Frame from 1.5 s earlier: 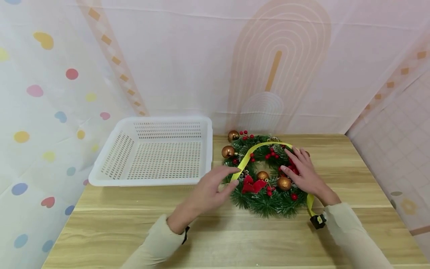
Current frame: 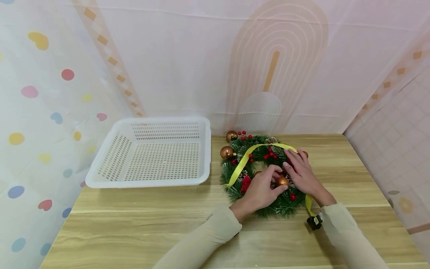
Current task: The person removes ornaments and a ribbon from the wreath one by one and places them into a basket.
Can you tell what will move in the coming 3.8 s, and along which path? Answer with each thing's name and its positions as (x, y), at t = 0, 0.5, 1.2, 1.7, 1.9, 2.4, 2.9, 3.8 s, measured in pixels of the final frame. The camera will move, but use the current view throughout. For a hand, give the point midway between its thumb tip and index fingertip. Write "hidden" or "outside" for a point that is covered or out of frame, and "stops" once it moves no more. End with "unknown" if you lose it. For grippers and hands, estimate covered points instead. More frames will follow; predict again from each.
gold glitter ball ornament: (283, 182) (276, 173) (272, 167) (270, 166) (271, 166) (266, 161) (253, 159) (206, 145)
left hand: (274, 177) (266, 169) (261, 163) (261, 162) (261, 162) (256, 158) (243, 155) (195, 142)

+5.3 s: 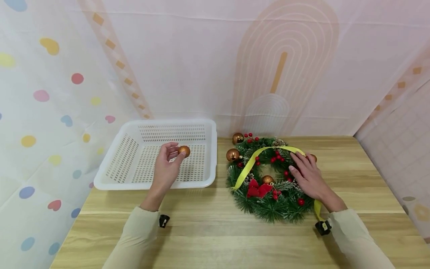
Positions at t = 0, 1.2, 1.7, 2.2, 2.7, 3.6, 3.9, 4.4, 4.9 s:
gold glitter ball ornament: (184, 152) (200, 177) stops
left hand: (173, 148) (192, 147) (235, 161) (254, 170) (259, 172) (262, 173) (262, 175) stops

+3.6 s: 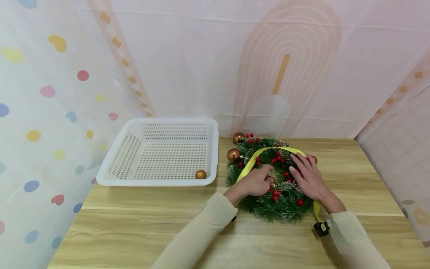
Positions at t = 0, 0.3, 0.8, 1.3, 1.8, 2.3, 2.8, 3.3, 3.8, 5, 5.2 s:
gold glitter ball ornament: (270, 181) (269, 180) (268, 180) (268, 180) (271, 184) (273, 187) (275, 193) (270, 201) (267, 189) (254, 178) (248, 174)
left hand: (263, 173) (262, 175) (262, 176) (263, 178) (265, 182) (266, 185) (266, 192) (264, 199) (258, 186) (247, 175) (239, 171)

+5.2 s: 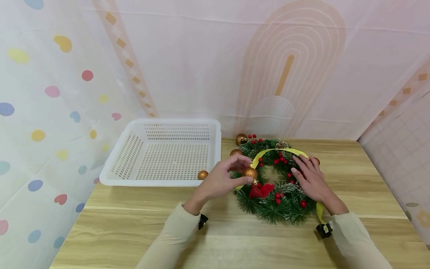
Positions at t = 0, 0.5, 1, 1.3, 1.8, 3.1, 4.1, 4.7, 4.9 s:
gold glitter ball ornament: (251, 175) (226, 167) (209, 163) (199, 161) (195, 159) hidden (149, 178) stops
left hand: (242, 172) (218, 164) (201, 159) (191, 157) (186, 155) (192, 155) (213, 160) unknown

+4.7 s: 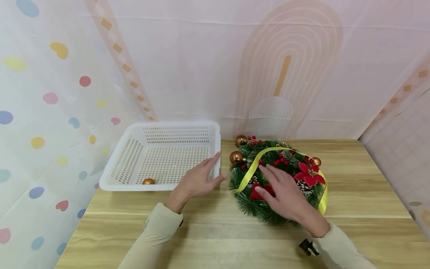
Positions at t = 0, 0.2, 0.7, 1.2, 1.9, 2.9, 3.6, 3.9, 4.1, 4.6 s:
shiny copper ball ornament: (236, 158) (236, 158) (236, 158) (236, 158) (236, 158) (236, 158) (237, 172) (237, 172) (238, 172) (242, 170)
right hand: (249, 176) (242, 182) (240, 180) (239, 179) (240, 186) (247, 187) stops

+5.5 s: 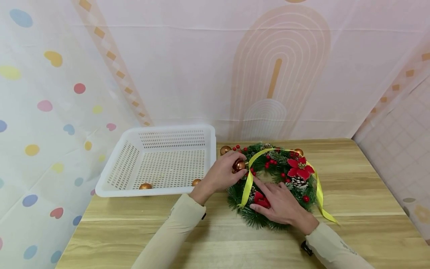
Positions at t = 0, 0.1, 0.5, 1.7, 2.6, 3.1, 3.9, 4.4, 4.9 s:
shiny copper ball ornament: (239, 165) (239, 165) (236, 169) (241, 167) (243, 163) (247, 161) (239, 158) (218, 157) (201, 156)
left hand: (236, 164) (236, 164) (233, 168) (237, 166) (240, 162) (244, 161) (236, 158) (216, 156) (199, 156)
right hand: (242, 190) (242, 190) (242, 190) (249, 181) (243, 185) stops

